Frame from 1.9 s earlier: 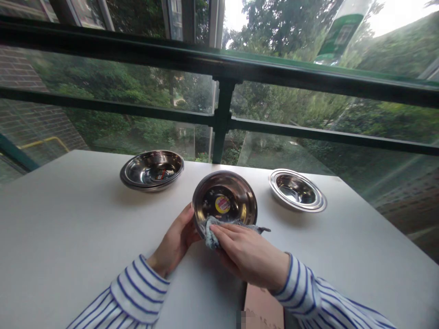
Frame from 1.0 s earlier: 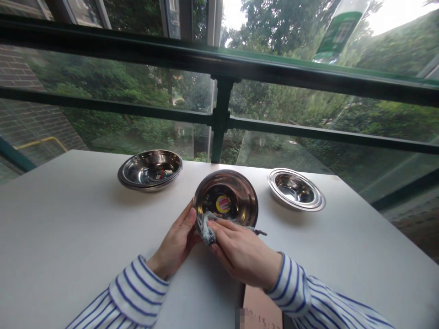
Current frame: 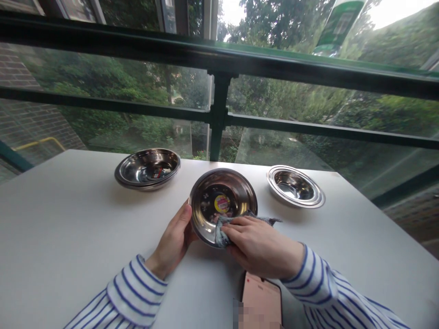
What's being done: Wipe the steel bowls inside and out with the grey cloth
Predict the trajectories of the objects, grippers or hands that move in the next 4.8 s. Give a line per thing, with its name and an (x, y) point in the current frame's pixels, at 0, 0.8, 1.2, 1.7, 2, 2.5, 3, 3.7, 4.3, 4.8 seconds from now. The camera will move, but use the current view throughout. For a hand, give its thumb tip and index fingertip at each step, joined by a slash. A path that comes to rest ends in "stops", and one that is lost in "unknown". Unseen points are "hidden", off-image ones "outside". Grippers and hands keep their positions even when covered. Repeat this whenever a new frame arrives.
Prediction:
grey cloth: (223, 231) (223, 232) (207, 229) (212, 231) (218, 233) (213, 234) (210, 231) (208, 227) (226, 228) (217, 231)
right hand: (226, 247)/(222, 242) (227, 249)/(222, 240) (213, 250)/(205, 235) (219, 250)/(214, 240) (221, 251)/(212, 237) (217, 253)/(207, 238) (217, 248)/(204, 232) (212, 247)/(201, 225) (230, 240)/(225, 237) (222, 246)/(216, 242)

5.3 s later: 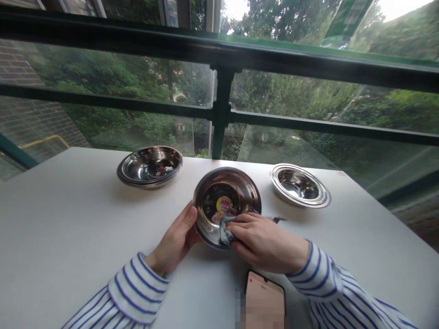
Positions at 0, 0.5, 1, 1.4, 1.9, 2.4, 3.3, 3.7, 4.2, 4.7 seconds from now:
grey cloth: (226, 230) (220, 231) (218, 231) (224, 232) (214, 231) (226, 234) (213, 230) (225, 232) (218, 230) (211, 228)
right hand: (232, 243)/(231, 244) (226, 245)/(223, 243) (226, 246)/(223, 244) (229, 245)/(231, 246) (223, 247)/(215, 240) (232, 249)/(231, 247) (221, 249)/(213, 239) (231, 249)/(226, 244) (222, 251)/(213, 236) (218, 251)/(207, 230)

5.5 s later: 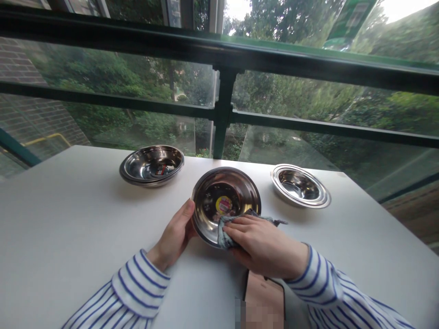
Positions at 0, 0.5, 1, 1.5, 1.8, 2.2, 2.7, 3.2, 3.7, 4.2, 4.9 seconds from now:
grey cloth: (225, 232) (214, 226) (211, 224) (212, 226) (222, 229) (212, 224) (219, 228) (225, 229) (225, 230) (231, 229) (217, 235)
left hand: (196, 200)/(209, 195) (204, 207)/(212, 197) (203, 206)/(210, 191) (200, 204)/(210, 193) (198, 204)/(211, 198) (198, 204)/(212, 199) (198, 203)/(214, 201) (199, 204)/(214, 199) (197, 204)/(212, 198) (197, 202)/(211, 200) (195, 199)/(210, 197)
right hand: (230, 249)/(224, 242) (219, 246)/(209, 221) (217, 243)/(206, 223) (219, 246)/(208, 228) (227, 243)/(219, 235) (218, 244)/(208, 224) (222, 243)/(213, 230) (227, 243)/(220, 238) (227, 246)/(219, 235) (235, 242)/(232, 240) (223, 253)/(218, 246)

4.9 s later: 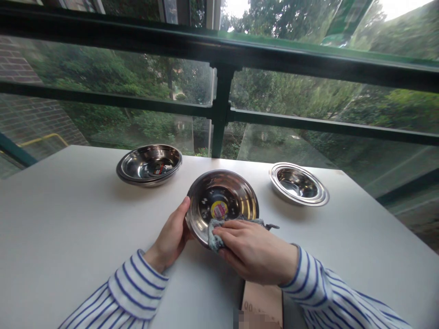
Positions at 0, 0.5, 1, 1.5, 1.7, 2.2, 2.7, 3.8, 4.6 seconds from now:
steel bowl with yellow sticker: (222, 209) (223, 214) (224, 218) (227, 224) (226, 229) (226, 230) (230, 232) (229, 235) (227, 230)
grey cloth: (215, 234) (220, 240) (232, 239) (228, 247) (229, 251) (250, 226) (224, 230) (211, 233) (210, 234)
left hand: (193, 198)/(208, 196) (195, 199)/(208, 198) (195, 201)/(210, 200) (199, 208)/(204, 222) (194, 206)/(199, 220) (197, 204)/(204, 210) (199, 205)/(206, 212) (199, 207)/(208, 208) (197, 205)/(206, 203)
right hand: (222, 252)/(216, 245) (230, 252)/(230, 256) (238, 248)/(241, 256) (240, 259)/(228, 262) (240, 262)/(230, 265) (249, 207)/(233, 196) (227, 215)/(213, 203) (214, 247)/(213, 251) (215, 245)/(215, 253)

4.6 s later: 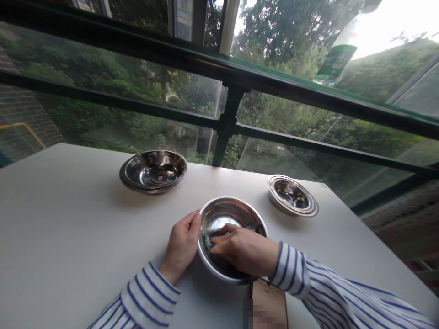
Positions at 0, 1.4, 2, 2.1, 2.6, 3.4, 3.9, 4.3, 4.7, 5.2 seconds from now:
grey cloth: (214, 243) (234, 221) (216, 244) (209, 241) (222, 235) (232, 234) (231, 234) (221, 231) (223, 228) (220, 225)
right hand: (220, 254)/(220, 262) (238, 231)/(238, 234) (226, 259)/(224, 269) (218, 254)/(216, 261) (228, 242)/(227, 247) (234, 239)/(236, 249) (232, 238)/(234, 248) (224, 239)/(222, 245) (224, 231)/(224, 239) (220, 226)/(218, 231)

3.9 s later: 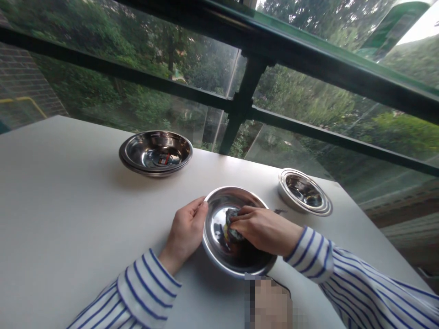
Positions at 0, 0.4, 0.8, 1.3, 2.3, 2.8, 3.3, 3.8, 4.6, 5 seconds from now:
grey cloth: (235, 226) (224, 222) (227, 218) (224, 216) (237, 243) (214, 228) (241, 222) (238, 251) (225, 249) (246, 243)
right hand: (236, 230)/(237, 239) (227, 230)/(225, 236) (228, 222)/(226, 230) (224, 216)/(221, 221) (244, 249)/(235, 261) (217, 227)/(210, 232) (242, 216)/(241, 221) (238, 249)/(230, 258) (231, 245)/(223, 252) (251, 242)/(247, 250)

